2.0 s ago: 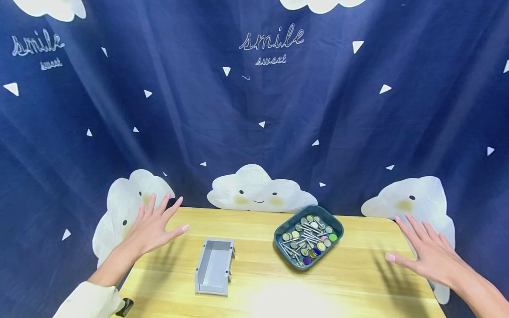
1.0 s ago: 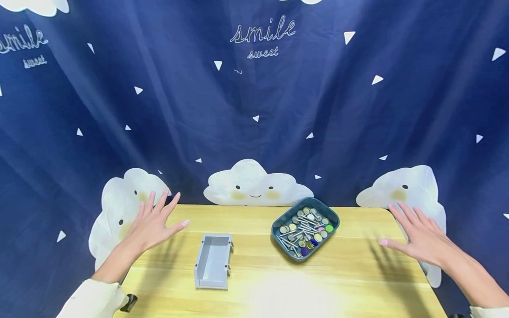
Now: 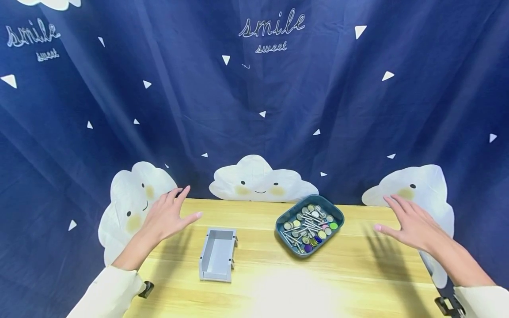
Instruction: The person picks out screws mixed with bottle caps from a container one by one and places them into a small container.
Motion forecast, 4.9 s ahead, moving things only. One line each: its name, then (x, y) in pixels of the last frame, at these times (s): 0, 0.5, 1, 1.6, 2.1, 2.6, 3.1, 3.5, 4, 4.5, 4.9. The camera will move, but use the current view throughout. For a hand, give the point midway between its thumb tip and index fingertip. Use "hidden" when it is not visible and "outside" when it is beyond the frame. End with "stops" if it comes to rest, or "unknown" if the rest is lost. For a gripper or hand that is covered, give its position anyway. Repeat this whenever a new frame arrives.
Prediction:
left hand: (192, 200) (200, 202) (212, 204) (231, 211) (248, 217) (260, 223) (272, 232) (277, 234) (279, 236) (275, 234) (273, 235)
right hand: (381, 213) (369, 208) (357, 204) (349, 203) (344, 205) (340, 206) (338, 206) (336, 206) (339, 212) (341, 215) (342, 221)

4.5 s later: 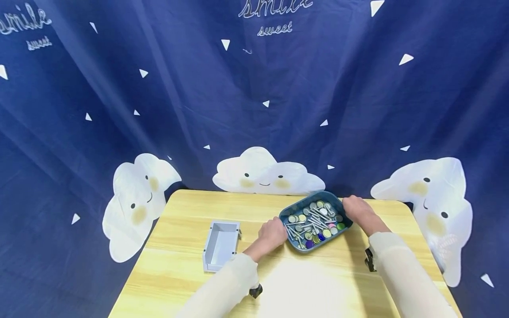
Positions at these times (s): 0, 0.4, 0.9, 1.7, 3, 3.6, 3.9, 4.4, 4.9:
dark teal plastic tub: (316, 223) (315, 225) (311, 229) (305, 237) (299, 245) stops
left hand: (279, 229) (277, 230) (273, 231) (265, 232) (259, 234) (282, 238) stops
right hand: (348, 210) (350, 217) (348, 225) (342, 239) (338, 252) stops

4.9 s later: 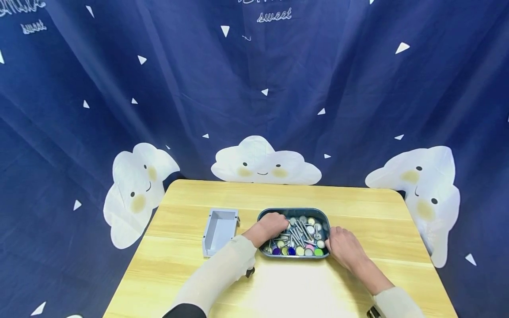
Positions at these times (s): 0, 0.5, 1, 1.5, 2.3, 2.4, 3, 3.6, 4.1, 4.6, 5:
long silver screw: (288, 227) (285, 219) (262, 211) (224, 215) (226, 233) (227, 233) hidden hidden (225, 235) stops
left hand: (280, 229) (280, 222) (258, 213) (221, 218) (222, 230) (223, 230) (226, 217) (270, 224) (273, 236) stops

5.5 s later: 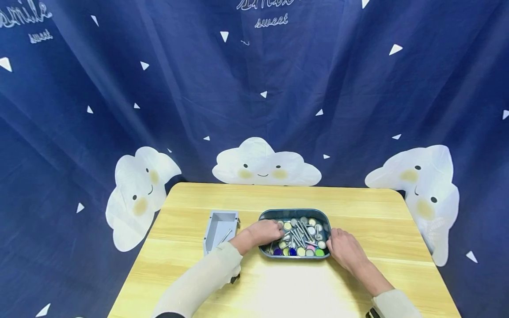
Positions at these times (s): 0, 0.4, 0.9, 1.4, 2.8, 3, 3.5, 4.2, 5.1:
long silver screw: (282, 231) (281, 226) (260, 215) (237, 216) (228, 231) (228, 232) (228, 234) stops
left hand: (278, 234) (277, 229) (257, 218) (236, 218) (222, 234) (223, 231) (255, 220) (296, 234) (305, 243)

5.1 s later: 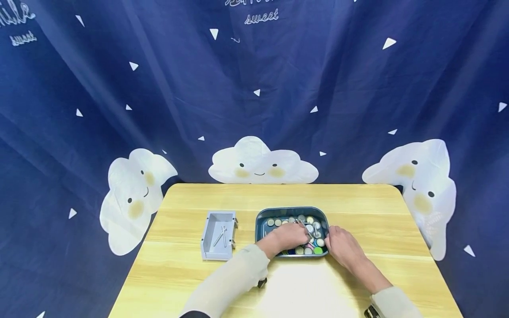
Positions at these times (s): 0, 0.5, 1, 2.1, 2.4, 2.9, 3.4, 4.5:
long silver screw: hidden hidden (309, 233) (257, 216) (236, 216) (223, 223) (225, 234) hidden
left hand: (302, 242) (308, 244) (307, 241) (256, 218) (236, 216) (220, 227) (220, 235) (249, 217)

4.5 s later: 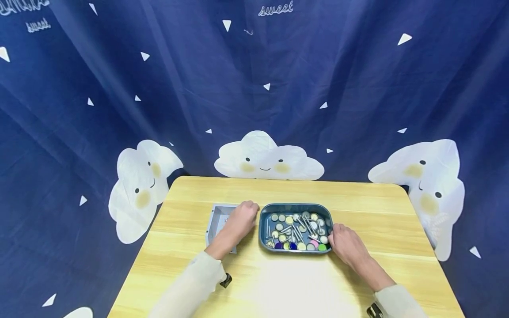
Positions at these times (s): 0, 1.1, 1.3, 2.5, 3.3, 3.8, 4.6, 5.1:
long silver screw: hidden hidden (315, 224) (313, 221) (255, 210) (230, 214) (230, 226) hidden
left hand: (255, 212) (312, 229) (311, 229) (310, 224) (254, 211) (228, 216) (225, 229) (227, 213)

